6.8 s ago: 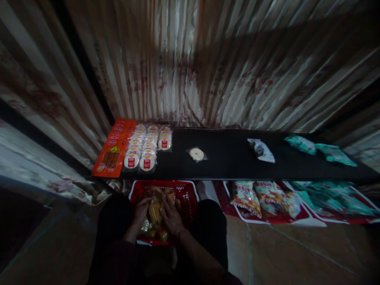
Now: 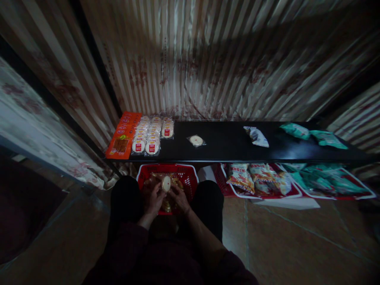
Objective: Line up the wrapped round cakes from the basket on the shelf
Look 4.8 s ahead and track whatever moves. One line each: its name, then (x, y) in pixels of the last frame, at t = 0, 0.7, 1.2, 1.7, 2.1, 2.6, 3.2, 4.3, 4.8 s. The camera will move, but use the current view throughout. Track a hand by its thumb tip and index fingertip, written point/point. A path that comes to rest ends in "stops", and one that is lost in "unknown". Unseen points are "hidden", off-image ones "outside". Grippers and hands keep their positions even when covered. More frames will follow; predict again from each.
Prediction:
wrapped round cake with red label: (166, 184) (169, 182) (169, 182) (169, 184) (168, 184) (169, 180) (169, 164) (172, 147) (171, 145)
left hand: (167, 188)/(163, 182) (169, 196)/(172, 190) (169, 197)/(173, 196) (164, 196)/(168, 190) (162, 192)/(165, 187) (164, 185)/(164, 178) (162, 171)/(165, 164) (167, 158)/(169, 151) (169, 158)/(171, 150)

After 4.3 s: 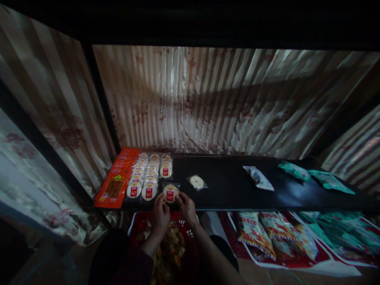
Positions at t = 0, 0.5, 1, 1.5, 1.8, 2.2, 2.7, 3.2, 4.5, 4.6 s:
wrapped round cake with red label: (170, 193) (169, 188) (167, 183) (166, 178) stops
left hand: (164, 206)/(167, 197) (166, 206)/(169, 194) (169, 202)/(170, 189) (168, 197)/(168, 183) (168, 195)/(168, 182) (169, 193)/(169, 181) (169, 192)/(168, 180) (170, 190)/(170, 179) (164, 249)/(167, 236) unknown
right hand: (177, 196)/(175, 194) (176, 191)/(174, 190) (175, 186)/(173, 185) (173, 181)/(171, 181) (172, 180)/(171, 179) (172, 178)/(170, 178) (173, 177)/(173, 175) (172, 175)/(171, 172) (170, 238)/(166, 226) (169, 256)/(164, 252)

